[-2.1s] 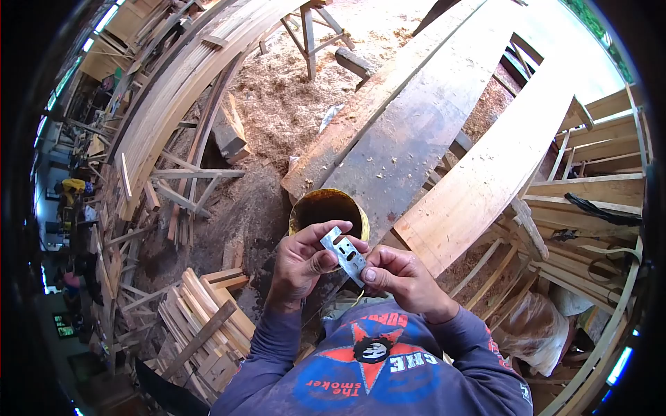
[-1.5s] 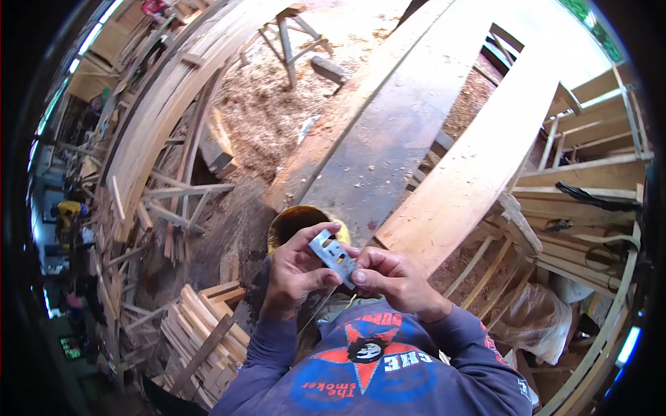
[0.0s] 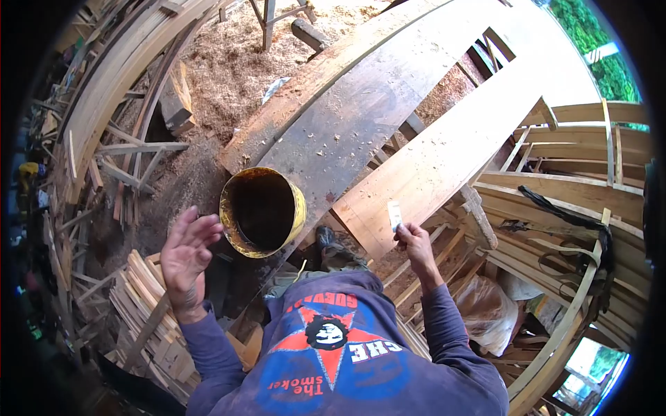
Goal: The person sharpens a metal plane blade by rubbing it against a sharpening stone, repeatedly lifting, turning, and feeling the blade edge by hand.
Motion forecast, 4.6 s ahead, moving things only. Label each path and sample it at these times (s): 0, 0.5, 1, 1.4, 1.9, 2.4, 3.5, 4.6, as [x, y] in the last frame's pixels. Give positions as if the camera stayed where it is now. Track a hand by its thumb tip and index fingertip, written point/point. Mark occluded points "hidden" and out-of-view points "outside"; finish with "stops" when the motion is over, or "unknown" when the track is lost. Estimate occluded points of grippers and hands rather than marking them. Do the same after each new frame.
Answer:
slotted metal plane blade: [395, 218] [381, 218] [381, 226] stops
slotted metal plane blade: hidden hidden hidden hidden hidden hidden [169, 276] [189, 281]
left hand: [205, 252]/[193, 206] [194, 287]/[185, 256] [173, 294]/[169, 274] [148, 354]/[144, 342] [162, 372]/[160, 362] [165, 330]/[162, 317] [157, 293]/[154, 290] [184, 282]/[189, 276]
right hand: [399, 224]/[395, 232] [390, 230]/[391, 234] [412, 202]/[404, 203] [270, 222]/[272, 214] [281, 206]/[282, 201] [243, 218]/[253, 215] [173, 269]/[174, 285] [192, 284]/[194, 279]

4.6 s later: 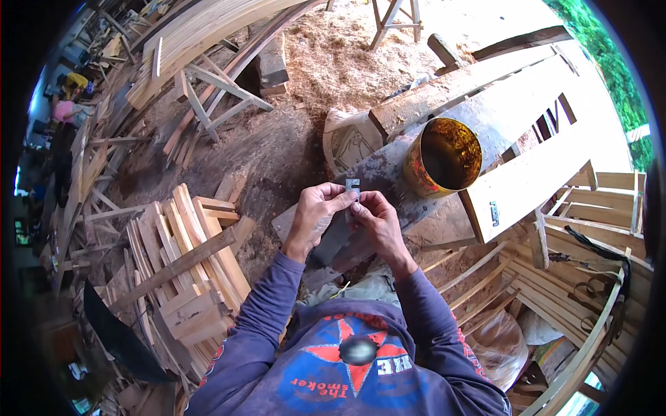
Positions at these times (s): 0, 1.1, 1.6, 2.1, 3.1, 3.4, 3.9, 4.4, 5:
slotted metal plane blade: [352, 198] [354, 220] [353, 219] [349, 222] [350, 229] [350, 228] [351, 221] [353, 205] [355, 184]
left hand: [353, 193]/[352, 191] [329, 234]/[331, 216] [339, 229]/[348, 212] [335, 236]/[345, 208] [337, 241]/[348, 216] [335, 242]/[348, 215] [336, 236]/[347, 214] [338, 220]/[351, 195] [338, 181]/[346, 156]
right hand: [357, 200]/[354, 198] [354, 222]/[360, 213] [353, 221]/[357, 218] [350, 217]/[355, 212] [350, 223]/[355, 217] [349, 223]/[355, 217] [351, 220]/[354, 217] [352, 203]/[356, 201] [362, 177]/[365, 177]

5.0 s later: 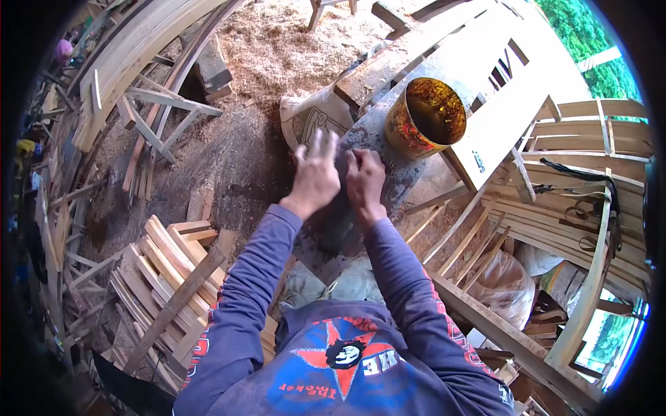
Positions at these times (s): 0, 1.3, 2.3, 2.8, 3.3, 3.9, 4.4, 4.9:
slotted metal plane blade: [347, 162] [357, 193] [349, 190] [344, 186] [348, 185] [348, 189] [352, 176] [349, 177]
left hand: [328, 163]/[330, 135] [323, 193]/[319, 178] [320, 216]/[321, 188] [335, 226]/[332, 205] stops
right hand: [352, 154]/[354, 153] [361, 200]/[359, 199] [350, 200]/[356, 203] [344, 196]/[352, 199] [346, 188]/[353, 191] [347, 197]/[355, 200] [351, 182]/[356, 184] [348, 184]/[354, 188]

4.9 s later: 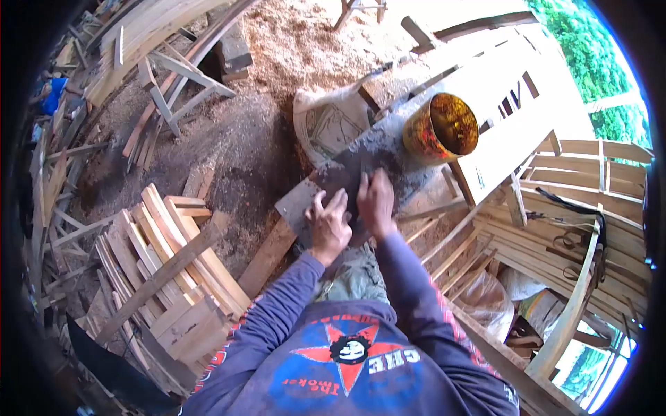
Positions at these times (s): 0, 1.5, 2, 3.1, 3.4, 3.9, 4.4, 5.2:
slotted metal plane blade: [366, 171] [369, 181] [367, 178] [430, 215] [408, 239] [413, 235] [417, 232] [406, 240]
left hand: [348, 219]/[345, 197] [347, 218]/[344, 196] [347, 217]/[344, 197] [407, 221]/[400, 194] [387, 269]/[382, 242] [408, 258]/[395, 244] [420, 246]/[397, 247] [398, 240]/[372, 236]
right hand: [365, 177]/[370, 182] [367, 186]/[371, 191] [368, 180]/[371, 185] [445, 226]/[425, 235] [452, 225]/[411, 210] [433, 233]/[427, 213] [431, 226]/[427, 207] [434, 249]/[441, 223]

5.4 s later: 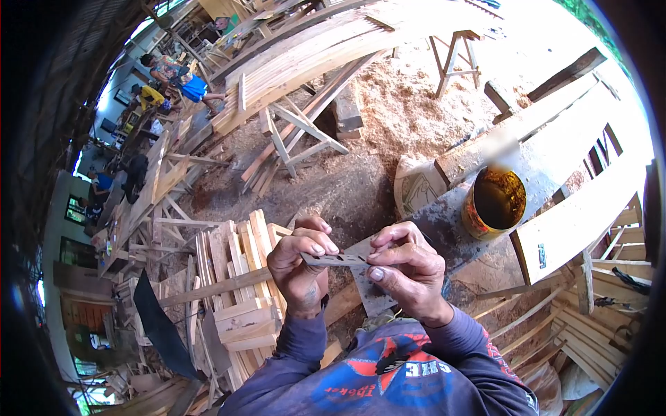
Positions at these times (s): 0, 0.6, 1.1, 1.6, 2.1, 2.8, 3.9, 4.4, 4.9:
slotted metal plane blade: [336, 260] [356, 241] [369, 237] [412, 235] [410, 250] [412, 253] [411, 253] [413, 245] [416, 248]
left hand: [324, 256]/[317, 251] [334, 243]/[329, 225] [349, 236]/[343, 221] [385, 237]/[389, 222] [396, 276]/[400, 260] [394, 271]/[406, 253] [408, 242]/[409, 233] [404, 226]/[404, 211] [376, 225]/[373, 214]
right hand: [367, 277]/[370, 260] [404, 234]/[388, 236] [401, 257]/[360, 259] [411, 249]/[409, 248] [411, 257]/[417, 257] [408, 258]/[417, 258] [410, 258]/[417, 257] [411, 255]/[418, 254] [414, 250]/[422, 250]

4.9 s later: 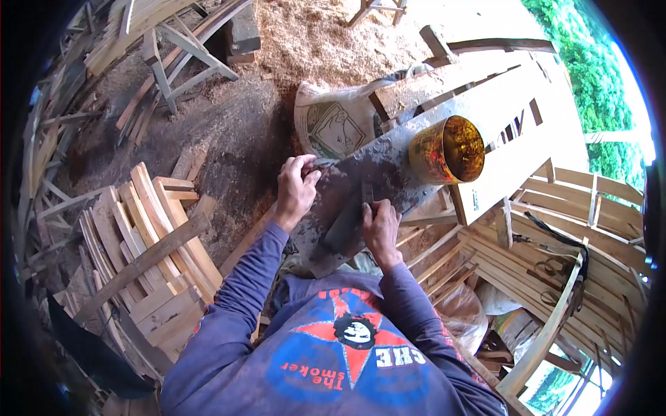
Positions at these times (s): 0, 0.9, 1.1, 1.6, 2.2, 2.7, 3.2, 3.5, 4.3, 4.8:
slotted metal plane blade: [367, 198] [370, 181] [368, 190] [369, 190] [370, 184] [369, 185] [362, 200] [363, 198] [408, 218] [421, 242]
left hand: [318, 173]/[315, 159] [305, 179]/[306, 166] [303, 178]/[303, 163] [304, 180]/[305, 164] [303, 184]/[307, 167] [303, 184]/[307, 165] [304, 181]/[305, 164] [303, 181]/[306, 164] [411, 219]/[394, 200] [437, 249]/[419, 226]
right hand: [367, 200]/[374, 200] [367, 193]/[376, 195] [365, 196]/[373, 198] [367, 198]/[374, 200] [366, 190]/[375, 192] [366, 196]/[373, 201] [359, 209]/[369, 210] [361, 203]/[368, 204] [416, 243]/[403, 250] [432, 236]/[411, 254]

